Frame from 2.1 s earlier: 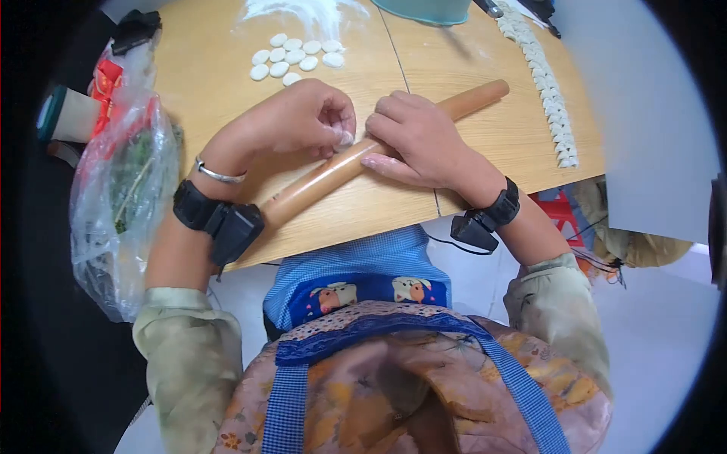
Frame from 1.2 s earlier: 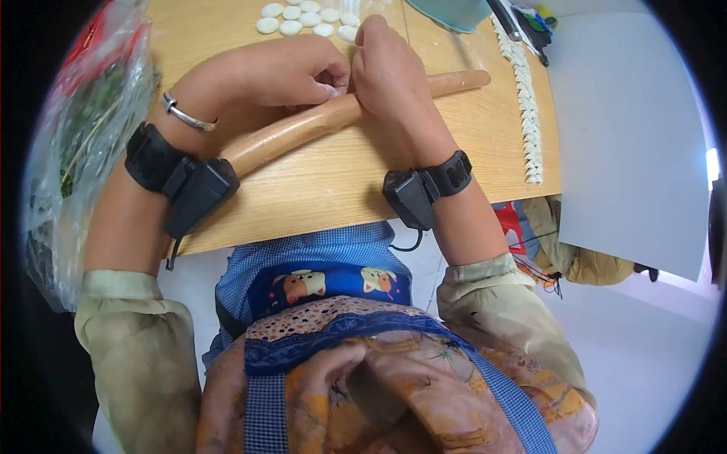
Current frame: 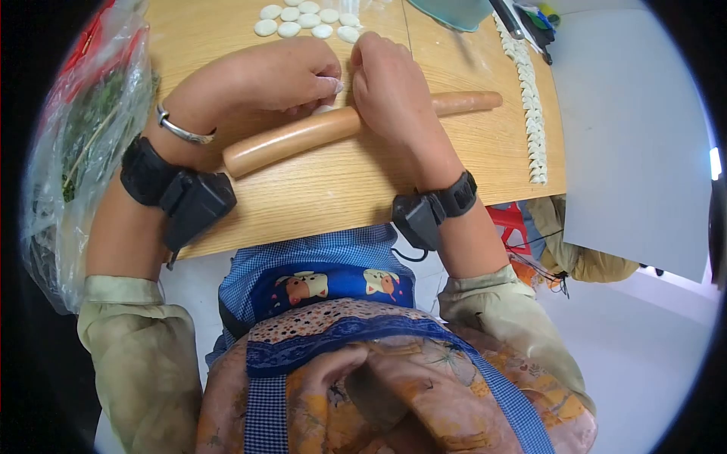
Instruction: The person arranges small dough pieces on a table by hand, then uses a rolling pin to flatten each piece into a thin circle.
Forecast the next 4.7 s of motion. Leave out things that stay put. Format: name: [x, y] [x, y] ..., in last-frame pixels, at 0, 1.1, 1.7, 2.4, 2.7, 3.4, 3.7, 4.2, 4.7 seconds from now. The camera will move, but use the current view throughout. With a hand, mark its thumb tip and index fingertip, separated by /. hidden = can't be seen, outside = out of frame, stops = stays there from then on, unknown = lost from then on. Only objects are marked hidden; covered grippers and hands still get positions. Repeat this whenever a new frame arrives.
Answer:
wooden rolling pin: [366, 117] [366, 119] [381, 158] [366, 111] [372, 139] [378, 145] [366, 108] [377, 145] [374, 130]
round white dough piece: [327, 108] [316, 111] [339, 115] [334, 97] [323, 125] [327, 121] [326, 122] [326, 123] [330, 116]
left hand: [336, 89]/[317, 105] [333, 87]/[306, 89] [331, 110]/[321, 105] [333, 91]/[312, 97] [326, 113]/[317, 105] [338, 102]/[315, 103] [336, 89]/[315, 94] [326, 111]/[320, 105] [336, 99]/[318, 99]
right hand: [357, 64]/[362, 62] [357, 71]/[364, 66] [376, 139]/[388, 131] [353, 60]/[361, 55] [363, 106]/[375, 101] [367, 117]/[381, 109] [351, 60]/[361, 53] [373, 123]/[384, 115] [365, 94]/[374, 86]

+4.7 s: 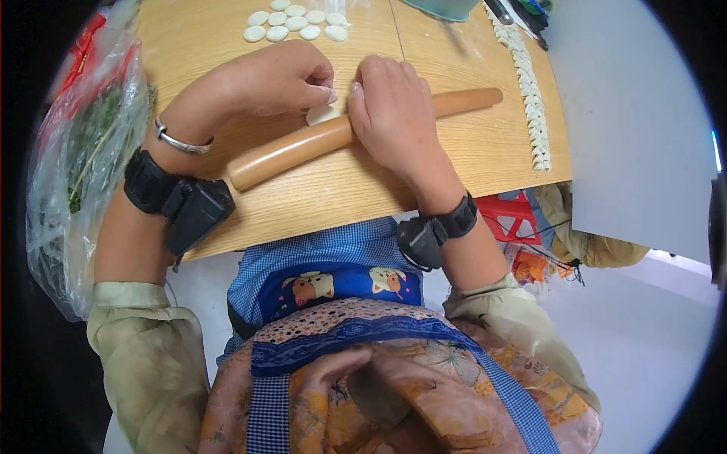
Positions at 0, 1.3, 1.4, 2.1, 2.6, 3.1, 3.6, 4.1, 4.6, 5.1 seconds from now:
wooden rolling pin: [367, 125] [360, 107] [362, 113] [372, 129] [365, 119] [378, 144] [365, 104] [377, 143] stops
round white dough piece: [323, 115] [331, 101] [331, 100] [322, 118] [330, 110] [318, 120] [324, 118] [329, 109] [329, 117] [330, 121]
left hand: [326, 97]/[310, 99] [329, 84]/[307, 92] [326, 95]/[311, 98] [327, 99]/[304, 109] [325, 100]/[311, 101] [328, 109]/[320, 109] [337, 77]/[318, 81] [323, 100]/[323, 93] [326, 104]/[327, 96] [328, 110]/[323, 102]
right hand: [355, 90]/[364, 82] [343, 69]/[355, 61] [346, 78]/[359, 68] [357, 115]/[372, 104] [345, 96]/[364, 86] [361, 148]/[380, 130] [341, 77]/[358, 65] [358, 156]/[378, 128] stops

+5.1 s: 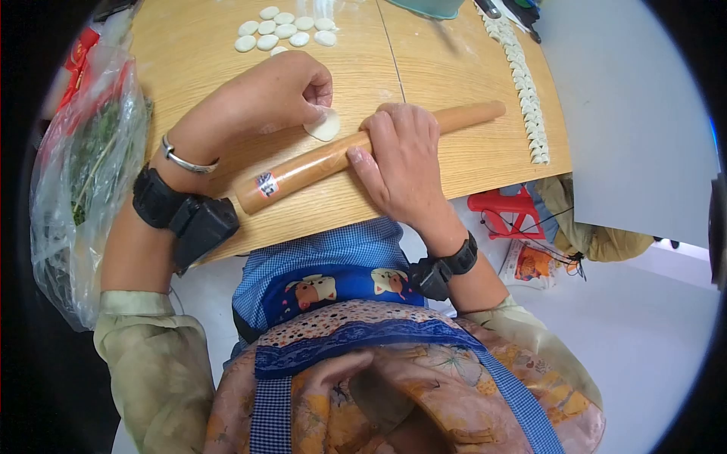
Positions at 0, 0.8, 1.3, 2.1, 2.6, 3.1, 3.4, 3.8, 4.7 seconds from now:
wooden rolling pin: [373, 142] [361, 124] [373, 147] [361, 123] [373, 143] [359, 109] [370, 134] [373, 138] [367, 127]
left hand: [321, 115]/[315, 107] [322, 106]/[313, 102] [322, 110]/[315, 103] [319, 105]/[304, 105] [328, 113]/[320, 108] [334, 83]/[314, 91] [315, 112]/[312, 107] [321, 106]/[318, 102] [322, 102]/[314, 102]
right hand: [349, 153]/[369, 127] [341, 92]/[353, 85] [361, 144]/[372, 131] [338, 94]/[353, 83] [355, 142]/[371, 127] [335, 77]/[348, 69] [352, 132]/[368, 119] [354, 141]/[369, 122] [346, 114]/[363, 101]

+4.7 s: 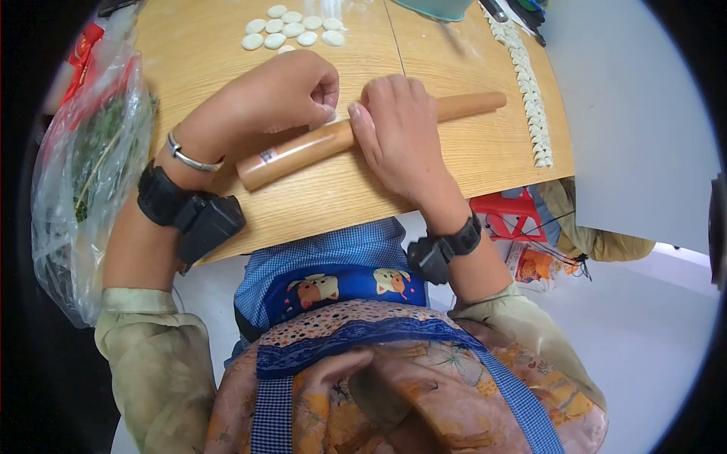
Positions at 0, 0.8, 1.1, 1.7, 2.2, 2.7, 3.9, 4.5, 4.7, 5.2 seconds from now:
wooden rolling pin: [373, 128] [373, 125] [371, 118] [384, 143] [370, 124] [368, 123] [362, 110] [376, 144] [375, 143] [358, 106]
round white dough piece: [331, 118] [333, 113] [332, 108] [332, 120] [326, 114] [324, 113] hidden [336, 113] [319, 118] [323, 97]
left hand: [329, 103]/[321, 102] [324, 104]/[311, 104] [322, 100]/[310, 101] [331, 107]/[318, 106] [321, 104]/[306, 103] [318, 96]/[303, 95] [325, 86]/[312, 90] [329, 109]/[326, 104] [323, 101]/[315, 100] [325, 85]/[307, 89]
right hand: [352, 116]/[369, 103] [351, 113]/[368, 98] [347, 98]/[362, 83] [361, 153]/[374, 125] [348, 127]/[365, 107] [346, 121]/[362, 102] [333, 90]/[349, 72] [361, 164]/[372, 126] [358, 155]/[372, 125] [336, 77]/[345, 65]

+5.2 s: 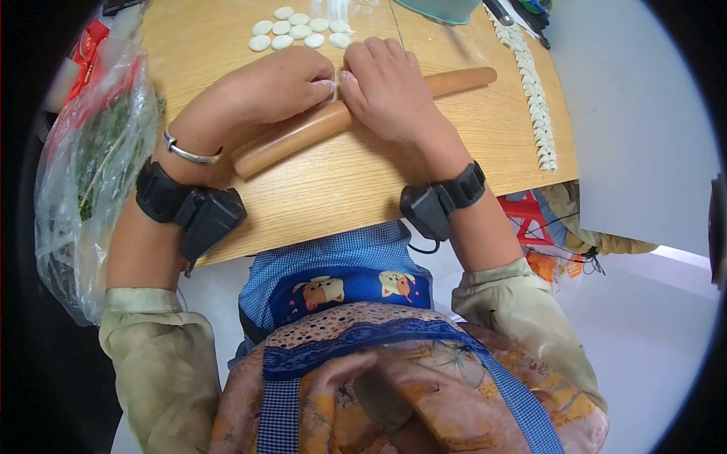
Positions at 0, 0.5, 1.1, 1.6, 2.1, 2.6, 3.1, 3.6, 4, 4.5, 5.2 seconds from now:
wooden rolling pin: [366, 109] [382, 143] [383, 145] [367, 105] [381, 150] [381, 149] [381, 149] [366, 122] [374, 139] [377, 142] [378, 145]
round white dough piece: [332, 99] [332, 121] [324, 124] [330, 98] [346, 103] [343, 111] [322, 131] [323, 117] [324, 130] stops
left hand: [334, 87]/[315, 91] [319, 110]/[315, 104] [338, 100]/[332, 101] [326, 95]/[313, 96] [336, 103]/[334, 97] [347, 106]/[350, 108] [321, 124]/[333, 110] [327, 110]/[330, 98] [323, 108]/[326, 100] [325, 116]/[323, 110] [321, 110]/[318, 108]
right hand: [345, 79]/[354, 67] [369, 153]/[380, 121] [364, 156]/[381, 128] [339, 95]/[360, 79] [364, 173]/[374, 133] [361, 171]/[373, 133] [360, 172]/[372, 135] [340, 100]/[353, 60] [357, 133]/[377, 81] [361, 146]/[377, 96] [364, 153]/[378, 100]

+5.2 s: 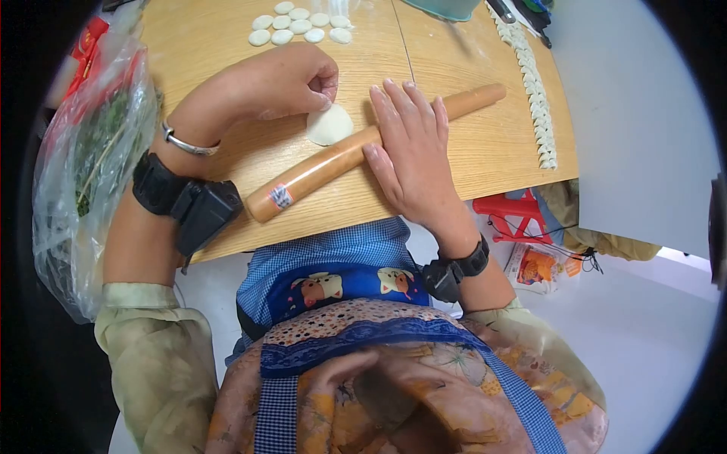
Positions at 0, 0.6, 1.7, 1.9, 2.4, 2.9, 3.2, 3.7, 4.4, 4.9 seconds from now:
wooden rolling pin: [378, 140] [374, 139] [376, 139] [374, 138] [360, 113] [375, 138] [366, 122] [391, 147] stops
round white dough piece: [328, 125] [339, 119] [324, 120] [330, 124] [329, 105] [326, 127] [330, 115] [326, 122] [215, 20] [226, 15]
left hand: [321, 104]/[318, 102] [334, 110]/[329, 101] [312, 115]/[328, 98] [319, 123]/[337, 109] [317, 98]/[325, 86] [313, 107]/[321, 100] [315, 107]/[323, 100] [320, 102]/[328, 97] [200, 6]/outside [282, 42]/[273, 36]
right hand: [364, 148]/[378, 94] [358, 155]/[375, 97] [360, 159]/[375, 108] [359, 151]/[378, 99] [338, 92]/[351, 56] [363, 151]/[378, 96] [346, 120]/[359, 74] [379, 173]/[391, 115] stops

